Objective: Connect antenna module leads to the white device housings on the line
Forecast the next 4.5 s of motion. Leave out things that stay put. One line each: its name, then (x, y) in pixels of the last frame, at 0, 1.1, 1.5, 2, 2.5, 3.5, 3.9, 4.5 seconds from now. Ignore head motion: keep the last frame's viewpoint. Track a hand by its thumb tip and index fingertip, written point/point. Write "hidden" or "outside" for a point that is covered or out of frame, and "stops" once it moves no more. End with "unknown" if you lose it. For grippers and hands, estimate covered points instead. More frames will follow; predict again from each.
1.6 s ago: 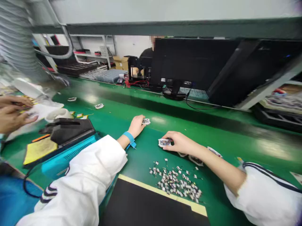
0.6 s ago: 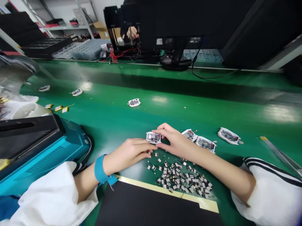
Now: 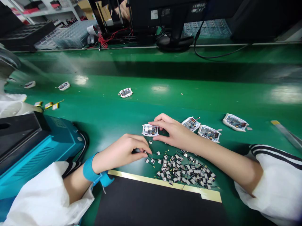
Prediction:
left hand: (147, 155)/(153, 156) (149, 135)/(152, 132) (150, 135)/(153, 133) (151, 136)/(154, 134) (151, 135)/(152, 133) (150, 136)/(151, 135) (150, 136)/(151, 136) (150, 136)/(149, 137)
right hand: (153, 138)/(147, 124) (153, 137)/(147, 127) (152, 137)/(147, 128) (152, 137)/(147, 125) (153, 138)/(149, 126) (165, 138)/(161, 135) (154, 130)/(157, 131) (154, 131)/(160, 136)

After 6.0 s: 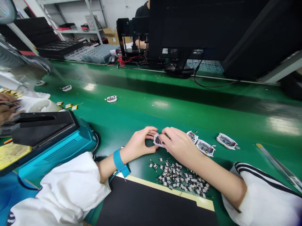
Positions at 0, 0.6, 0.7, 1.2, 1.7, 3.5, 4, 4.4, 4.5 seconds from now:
white device housing: (159, 141) (160, 141) (160, 141) (159, 140) (157, 141) (136, 110) stops
white device housing: (192, 136) (192, 136) (192, 136) (192, 136) (192, 136) hidden hidden hidden (156, 134)
left hand: (157, 147)/(159, 131) (156, 148)/(158, 132) (156, 147)/(157, 133) (157, 148)/(155, 132) (156, 147)/(155, 133) (160, 160)/(155, 158) unknown

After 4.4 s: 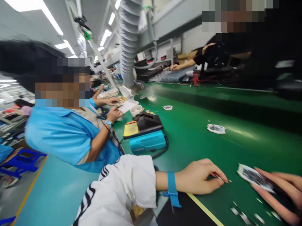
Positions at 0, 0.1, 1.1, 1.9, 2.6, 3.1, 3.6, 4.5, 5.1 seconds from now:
left hand: (219, 180)/(225, 181) (225, 176)/(231, 177) (240, 174)/(244, 176) (244, 177)/(249, 180) stops

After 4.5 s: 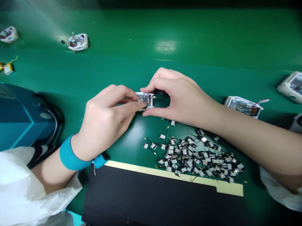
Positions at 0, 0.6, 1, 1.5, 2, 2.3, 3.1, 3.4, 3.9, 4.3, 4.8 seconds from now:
white device housing: (144, 101) (144, 100) (142, 99) (140, 104) (139, 104) (140, 104) (138, 105) (138, 104) (137, 103) (155, 108) (152, 107)
left hand: (141, 108)/(147, 106) (140, 108)/(146, 106) (139, 108)/(146, 107) (133, 107)/(143, 109) (133, 107)/(144, 108) (134, 108)/(144, 108) (133, 108)/(144, 109) (134, 107)/(143, 108) (134, 108)/(140, 108) (138, 115)/(153, 79) (150, 117)/(154, 80)
right hand: (142, 114)/(144, 96) (142, 114)/(144, 96) (142, 116)/(141, 96) (150, 100)/(139, 93) (177, 107)/(168, 101) (169, 103)/(167, 102) (144, 100)/(158, 109) (144, 100)/(155, 109) (142, 100)/(151, 108) (163, 100)/(165, 99) (157, 108)/(157, 106)

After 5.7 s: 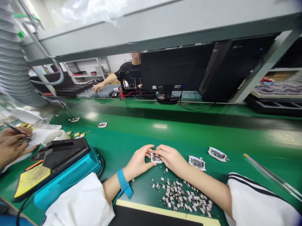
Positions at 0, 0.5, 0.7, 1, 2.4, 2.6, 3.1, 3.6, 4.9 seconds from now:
white device housing: (157, 158) (155, 156) (156, 156) (156, 157) (148, 159) (147, 160) (146, 157) hidden (132, 133)
white device housing: (197, 163) (197, 163) (197, 163) (197, 163) (197, 163) (197, 163) (197, 163) (190, 160) (161, 152)
left hand: (155, 164)/(155, 147) (154, 162)/(153, 144) (154, 162)/(153, 145) (155, 162)/(153, 146) (155, 165)/(153, 147) (155, 165)/(153, 147) (153, 159)/(151, 145) (146, 137)/(148, 132) (139, 194)/(144, 194)
right hand: (156, 154)/(152, 153) (154, 152)/(153, 154) (154, 152)/(153, 153) (155, 154)/(154, 156) (154, 155)/(154, 156) (153, 154)/(155, 155) (163, 148)/(156, 150) (191, 167)/(184, 157) (175, 201)/(163, 185)

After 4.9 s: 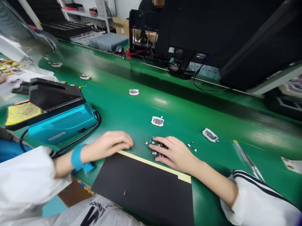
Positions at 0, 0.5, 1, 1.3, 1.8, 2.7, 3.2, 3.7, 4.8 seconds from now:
white device housing: (158, 121) (158, 121) (158, 121) (158, 121) (158, 121) (150, 122) (150, 122) (150, 122) (152, 121)
small square antenna module with lead: (126, 139) (126, 139) (126, 139) (126, 139) (126, 139) (129, 138) (131, 138) (142, 117) hidden
small square antenna module with lead: hidden hidden hidden hidden hidden (148, 115) hidden hidden (132, 109)
left hand: (129, 148)/(134, 149) (152, 179)/(158, 183) (147, 170)/(152, 170) (145, 169)/(149, 169) (148, 155)/(152, 156) (147, 119)/(151, 119) (129, 136)/(133, 135) (143, 117)/(143, 116) (153, 123)/(153, 124)
right hand: (159, 158)/(152, 146) (174, 143)/(169, 137) (175, 142)/(170, 138) (175, 147)/(169, 144) (174, 138)/(173, 136) (151, 126)/(149, 118) (151, 126)/(152, 120) stops

